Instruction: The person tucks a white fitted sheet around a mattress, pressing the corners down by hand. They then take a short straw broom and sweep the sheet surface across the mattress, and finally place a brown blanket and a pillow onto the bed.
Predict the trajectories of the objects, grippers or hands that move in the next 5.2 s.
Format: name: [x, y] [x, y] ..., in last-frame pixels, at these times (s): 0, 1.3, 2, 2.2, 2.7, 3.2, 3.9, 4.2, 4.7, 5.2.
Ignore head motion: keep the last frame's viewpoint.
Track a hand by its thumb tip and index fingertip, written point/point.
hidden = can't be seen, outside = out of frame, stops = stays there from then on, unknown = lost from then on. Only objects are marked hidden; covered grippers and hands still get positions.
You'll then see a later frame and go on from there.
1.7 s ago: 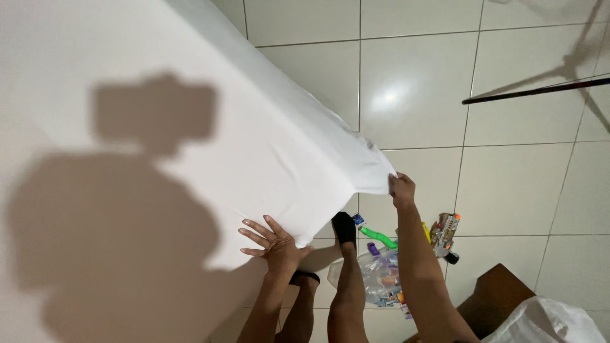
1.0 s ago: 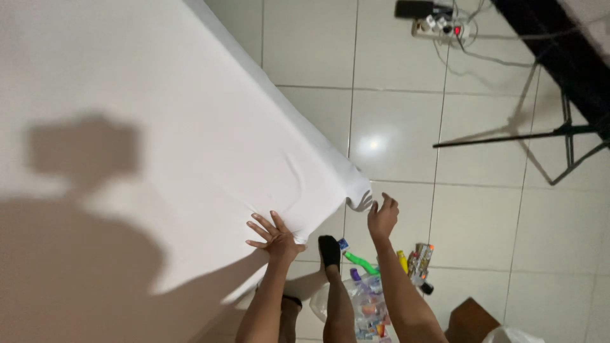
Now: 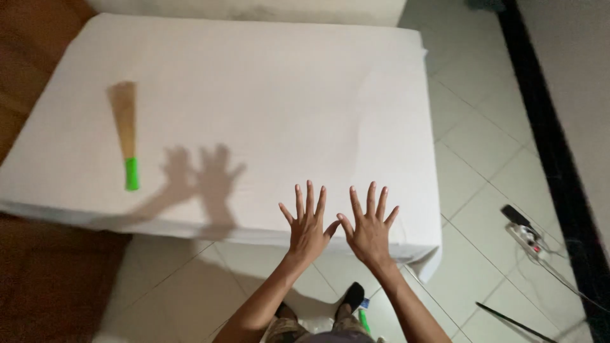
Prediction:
left hand: [340, 225]/[322, 189] outside outside outside outside outside outside outside outside outside
right hand: [339, 216]/[353, 188] outside outside outside outside outside outside outside outside outside

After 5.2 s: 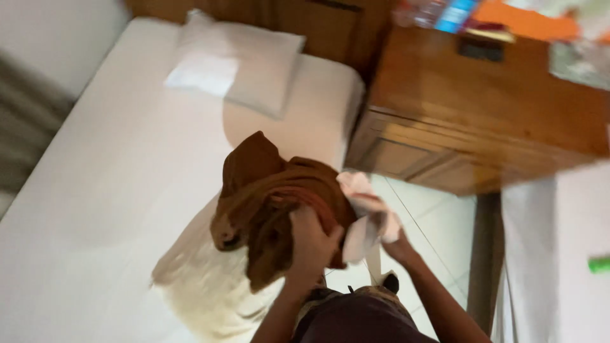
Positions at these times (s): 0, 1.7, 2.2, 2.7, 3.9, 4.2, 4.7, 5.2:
crumpled brown blanket: [276, 205] outside stops
white pillowcase: [367, 217] hidden hidden hidden outside outside outside outside
cream pillow: [212, 281] [212, 281] [212, 281] [289, 252] outside outside outside outside
left hand: [339, 228]/[316, 208] [464, 250]/[466, 239] [305, 267]/[289, 257] [315, 278]/[312, 270] outside outside outside outside

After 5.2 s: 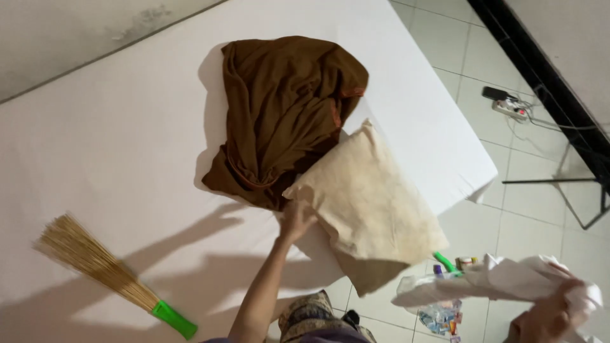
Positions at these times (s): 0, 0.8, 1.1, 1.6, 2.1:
crumpled brown blanket: [284, 114] [294, 120] [272, 169] [238, 278] [187, 178]
white pillowcase: [500, 281] [403, 208] [372, 225] stops
cream pillow: [367, 208] [384, 249] stops
left hand: [314, 218]/[305, 199] [256, 176]/[256, 181] [267, 259]/[274, 232] outside/[223, 341] [118, 327]/[108, 322]
right hand: [570, 278]/[555, 275] [402, 262]/[400, 254] [340, 292]/[363, 242] [283, 336]/[269, 324] [220, 227]/[226, 210]

